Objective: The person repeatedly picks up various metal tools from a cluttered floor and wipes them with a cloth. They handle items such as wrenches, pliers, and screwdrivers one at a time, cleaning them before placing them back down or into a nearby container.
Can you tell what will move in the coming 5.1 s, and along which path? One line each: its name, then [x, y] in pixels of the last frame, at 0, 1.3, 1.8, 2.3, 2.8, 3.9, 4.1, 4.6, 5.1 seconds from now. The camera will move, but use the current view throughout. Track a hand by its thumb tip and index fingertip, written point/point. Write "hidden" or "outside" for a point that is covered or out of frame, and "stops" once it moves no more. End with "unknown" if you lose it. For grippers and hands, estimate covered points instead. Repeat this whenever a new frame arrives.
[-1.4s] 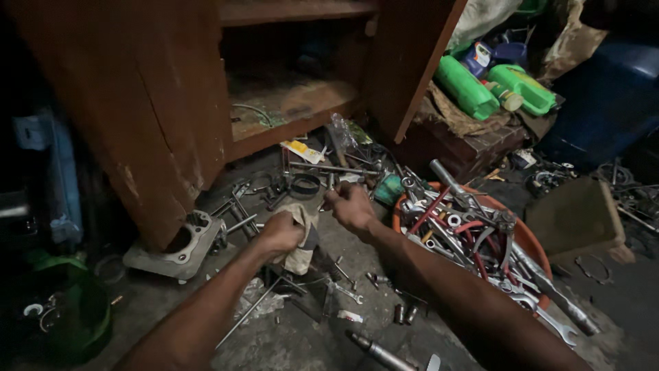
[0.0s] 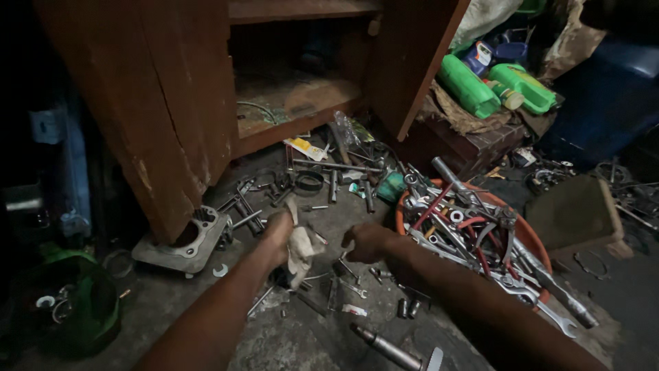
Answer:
dirty off-white cloth: [300, 250] [342, 229] [302, 223] [283, 237] [271, 248] [307, 239] [298, 241] [294, 237] [306, 228]
short steel socket: hidden hidden hidden hidden hidden [312, 222] [306, 227] [318, 215] [332, 204]
left hand: [290, 213]/[301, 215] [331, 207]/[335, 208] [295, 191]/[303, 191] [295, 200]/[305, 202] [295, 214]/[306, 221] [318, 213]/[338, 223] [308, 206]/[309, 214] [303, 208]/[304, 215] [319, 206]/[320, 211]
right hand: [350, 260]/[346, 245] [359, 213]/[365, 201] [474, 182]/[477, 180] [396, 266]/[393, 262] [372, 266]/[378, 262] [355, 221]/[351, 222] [360, 214]/[362, 209] [314, 229]/[324, 221] [332, 230]/[331, 211]

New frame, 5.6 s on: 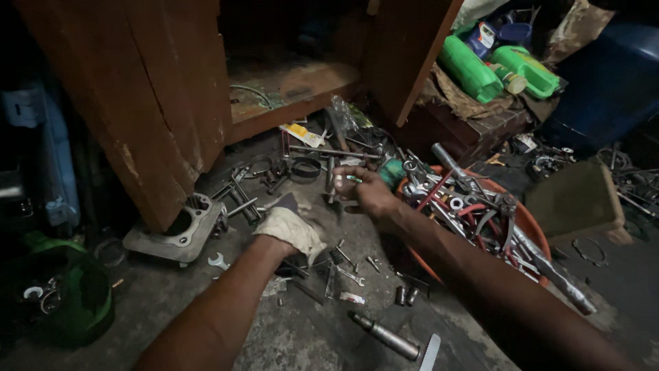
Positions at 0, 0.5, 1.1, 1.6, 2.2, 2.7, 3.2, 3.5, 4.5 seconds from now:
dirty off-white cloth: [291, 227] [306, 223] [296, 220] [298, 221] [294, 254] [290, 252] [260, 259] [258, 259] [249, 259]
left hand: [308, 201]/[312, 205] [320, 199]/[325, 201] [296, 188]/[305, 189] [295, 196]/[305, 194] [312, 239]/[317, 235] [300, 237]/[298, 228] [267, 247]/[264, 237] [261, 250]/[256, 239] [250, 257]/[243, 238]
right hand: [340, 188]/[336, 177] [341, 187]/[346, 202] [455, 183]/[472, 188] [429, 225]/[429, 220] [394, 294]/[389, 285] [381, 282]/[380, 273] [361, 260]/[370, 256] [358, 267]/[362, 260] [367, 263]/[375, 259]

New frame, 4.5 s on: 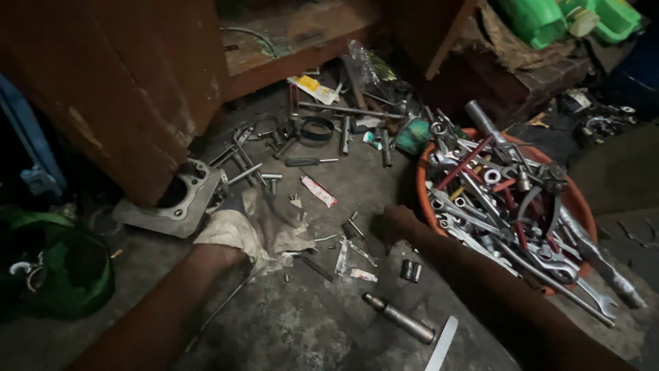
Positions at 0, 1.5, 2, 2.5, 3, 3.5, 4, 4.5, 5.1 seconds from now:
dirty off-white cloth: [255, 230] [288, 222] [304, 222] [324, 231] [317, 234] [290, 245] [287, 242] [284, 241] [298, 243]
bunch of small metal bits: hidden hidden hidden hidden hidden [295, 234] [313, 220] [313, 224] [309, 232]
dark steel socket: [406, 269] [406, 269] [406, 269] [406, 269] [406, 269] [401, 271] [397, 273] [392, 275] [397, 255]
left hand: [256, 228]/[249, 207] [293, 219]/[288, 190] [316, 238]/[299, 190] [353, 230]/[333, 208] [330, 200]/[328, 213] [290, 200]/[309, 209] [295, 200]/[319, 200] [295, 200]/[316, 202] [315, 197]/[324, 205]
right hand: [381, 236]/[391, 231] [303, 190]/[309, 185] [349, 188]/[354, 202] [352, 197]/[363, 197] [369, 211]/[374, 211] [413, 250]/[417, 248] [415, 254]/[416, 249] [397, 263]/[402, 255] [312, 202]/[316, 182]

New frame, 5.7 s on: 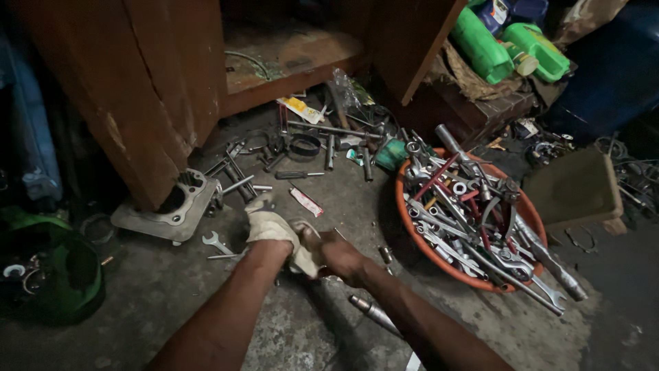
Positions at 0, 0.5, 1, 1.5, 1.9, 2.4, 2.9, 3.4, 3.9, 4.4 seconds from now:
dirty off-white cloth: [280, 237] [286, 215] [290, 212] [286, 209] [296, 216] [304, 234] [282, 217] [298, 211] [319, 212] [309, 212]
bunch of small metal bits: hidden hidden hidden hidden hidden [326, 220] [323, 205] [325, 202] [337, 209] [349, 215]
left hand: [274, 191]/[287, 194] [285, 187]/[299, 189] [281, 187]/[299, 188] [266, 180]/[285, 172] [278, 181]/[300, 178] [274, 190]/[302, 187] [277, 187]/[301, 189] [285, 180]/[320, 189] [328, 191]/[343, 193] [289, 178]/[323, 183]
right hand: [305, 232]/[298, 250] [315, 207]/[310, 216] [304, 219]/[313, 205] [307, 201]/[301, 213] [325, 216]/[325, 215] [347, 218]/[341, 213] [320, 205]/[325, 200] [346, 193]/[322, 195] [339, 203]/[314, 207] [362, 198]/[348, 208]

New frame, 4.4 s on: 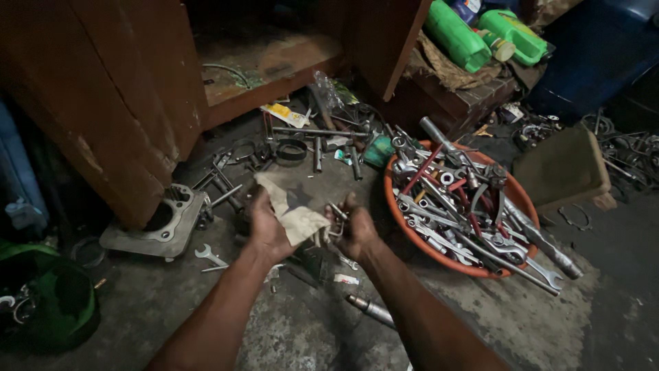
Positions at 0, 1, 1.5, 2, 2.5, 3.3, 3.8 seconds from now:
dirty off-white cloth: [293, 214] [279, 193] [269, 170] [290, 135] [298, 131] [262, 128] [281, 131]
bunch of small metal bits: [337, 213] [474, 168] hidden hidden hidden hidden hidden
left hand: [270, 183]/[305, 184] [245, 158]/[276, 160] [238, 136]/[267, 146] [266, 115]/[288, 113] [275, 102]/[290, 124] [257, 121]/[267, 120] [285, 116]/[295, 116]
right hand: [348, 195]/[336, 206] [476, 172]/[477, 174] [371, 172]/[377, 166] [364, 165]/[364, 163] [344, 160]/[337, 152] [309, 155]/[315, 155] [337, 144]/[340, 144]

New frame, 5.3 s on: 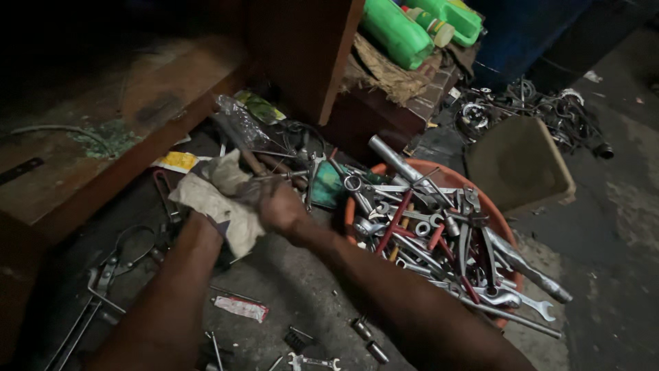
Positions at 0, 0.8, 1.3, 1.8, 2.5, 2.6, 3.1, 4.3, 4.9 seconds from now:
dirty off-white cloth: [221, 198] [251, 221] [245, 203] [236, 196] [219, 202] [192, 193] [200, 210] stops
tubular box spanner: [250, 190] [253, 197] [266, 181] [401, 146] [404, 169] stops
slim steel box spanner: [281, 199] [281, 199] [281, 199] [281, 199] [281, 199] [281, 199] [287, 198] [234, 211] [239, 214]
left hand: [220, 162]/[241, 163] [245, 187]/[264, 187] [254, 188]/[259, 190] [220, 170]/[240, 177] [190, 153]/[209, 158] [187, 159]/[206, 165] [202, 177]/[217, 184] [198, 168]/[208, 173] [190, 190]/[199, 195]
right hand: [264, 185]/[266, 195] [280, 194]/[278, 195] [258, 188]/[253, 201] [398, 158]/[413, 158] [379, 170]/[386, 149] [345, 160]/[348, 155] [295, 213]/[296, 203] [247, 237]/[240, 196] [292, 197]/[280, 183]

